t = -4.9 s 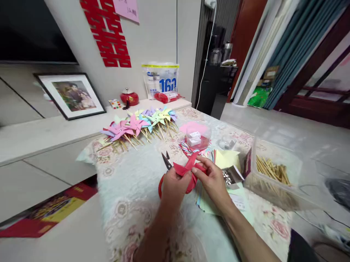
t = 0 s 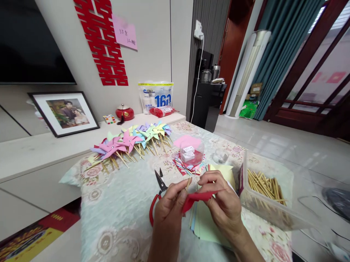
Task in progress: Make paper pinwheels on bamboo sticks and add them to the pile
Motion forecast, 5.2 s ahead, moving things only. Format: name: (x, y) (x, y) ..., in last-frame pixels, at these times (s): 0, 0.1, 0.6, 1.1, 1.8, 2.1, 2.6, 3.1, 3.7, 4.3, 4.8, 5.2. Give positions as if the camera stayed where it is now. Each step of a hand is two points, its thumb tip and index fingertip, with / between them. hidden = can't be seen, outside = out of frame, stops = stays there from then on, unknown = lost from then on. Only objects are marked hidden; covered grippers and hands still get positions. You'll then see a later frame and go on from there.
red paper pinwheel: (196, 198) (197, 198) (203, 200) (207, 203) (205, 203) (206, 203) (206, 203) (204, 203) stops
bamboo stick: (188, 185) (188, 185) (193, 190) (198, 192) stops
left hand: (187, 188)/(188, 180) (188, 189)/(189, 180) (193, 201)/(197, 186) (195, 201)/(202, 190) (194, 200)/(202, 188) (194, 200)/(203, 188) (193, 200)/(201, 188) (192, 200)/(201, 187) (190, 202)/(201, 189) (192, 198)/(201, 192) stops
right hand: (203, 191)/(197, 194) (205, 191)/(197, 193) (210, 192)/(200, 193) (212, 193)/(203, 193) (212, 193)/(201, 195) (212, 193)/(201, 196) (211, 193)/(203, 196) (210, 193)/(200, 196) (208, 193)/(200, 197) (208, 194)/(199, 197) (206, 192)/(197, 196) (205, 192)/(197, 196)

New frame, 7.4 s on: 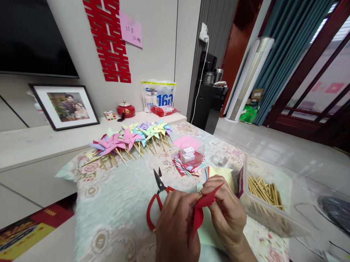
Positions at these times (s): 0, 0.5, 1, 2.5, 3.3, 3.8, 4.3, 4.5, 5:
red paper pinwheel: (203, 202) (209, 205) (200, 199) (198, 192) (188, 191) (186, 191) (179, 182) (173, 180) (180, 172)
left hand: (190, 209)/(201, 199) (192, 213)/(200, 196) (188, 205)/(198, 197) (191, 206)/(199, 191) (190, 192)/(185, 200) (189, 192)/(184, 201) (181, 186)/(177, 191) (176, 184)/(172, 188) (175, 184)/(159, 174)
right hand: (208, 196)/(201, 195) (209, 196)/(206, 197) (203, 194)/(206, 198) (201, 189)/(202, 192) (201, 191)/(196, 182) (199, 192)/(191, 187) (199, 188)/(197, 192) (181, 205)/(184, 212) (172, 222)/(180, 223)

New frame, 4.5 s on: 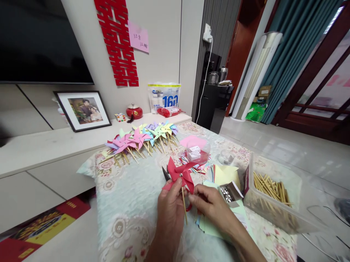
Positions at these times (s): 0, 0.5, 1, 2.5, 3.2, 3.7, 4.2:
red paper pinwheel: (181, 175) (187, 168) (183, 171) (183, 172) (181, 171) (181, 164) (189, 170)
bamboo stick: (184, 202) (189, 195) (188, 198) (199, 177) (197, 178) (190, 184) (194, 199)
left hand: (184, 178)/(181, 182) (183, 178)/(168, 169) (184, 180)/(182, 179) (179, 181)/(178, 178) (179, 178)/(176, 177) (188, 180)/(185, 176) (196, 185)/(195, 180)
right hand: (189, 197)/(192, 204) (182, 212)/(188, 214) (180, 215)/(186, 217) (209, 180)/(203, 182) (207, 181)/(203, 184) (192, 190)/(193, 200) (207, 178)/(204, 169)

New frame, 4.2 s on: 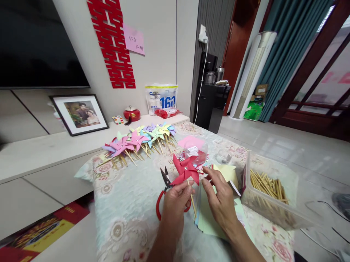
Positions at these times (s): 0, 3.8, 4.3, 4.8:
red paper pinwheel: (186, 170) (132, 145) stops
bamboo stick: (192, 199) (137, 159) stops
right hand: (204, 179)/(201, 169) (138, 164)/(140, 166) (131, 178)/(129, 179) unknown

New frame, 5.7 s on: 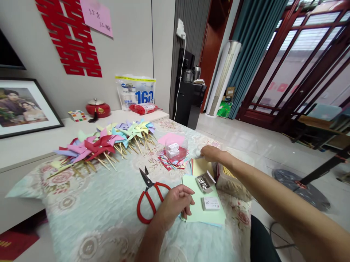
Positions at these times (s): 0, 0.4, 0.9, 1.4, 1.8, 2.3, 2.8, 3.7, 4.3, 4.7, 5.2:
yellow paper sheet: (201, 166) (201, 166) (201, 166) (201, 166) (200, 166) (202, 164) (192, 159) (172, 179) (165, 182) (167, 184) (170, 189)
left hand: (194, 198)/(193, 195) (193, 199)/(193, 195) (193, 199)/(194, 195) (193, 200)/(194, 196) (193, 199)/(193, 195) (193, 200)/(194, 196) (181, 182)/(181, 182) (174, 178)/(172, 174) (167, 176)/(166, 173) (170, 177)/(170, 175) (171, 179)/(169, 175)
right hand: (201, 160)/(201, 156) (201, 160)/(202, 158) (205, 161)/(204, 158) (202, 166)/(202, 163) (199, 166)/(201, 165) (199, 163)/(201, 161) (193, 158)/(192, 157) (178, 176)/(177, 177) (173, 186)/(169, 176) (175, 181)/(174, 182) (174, 185)/(170, 181)

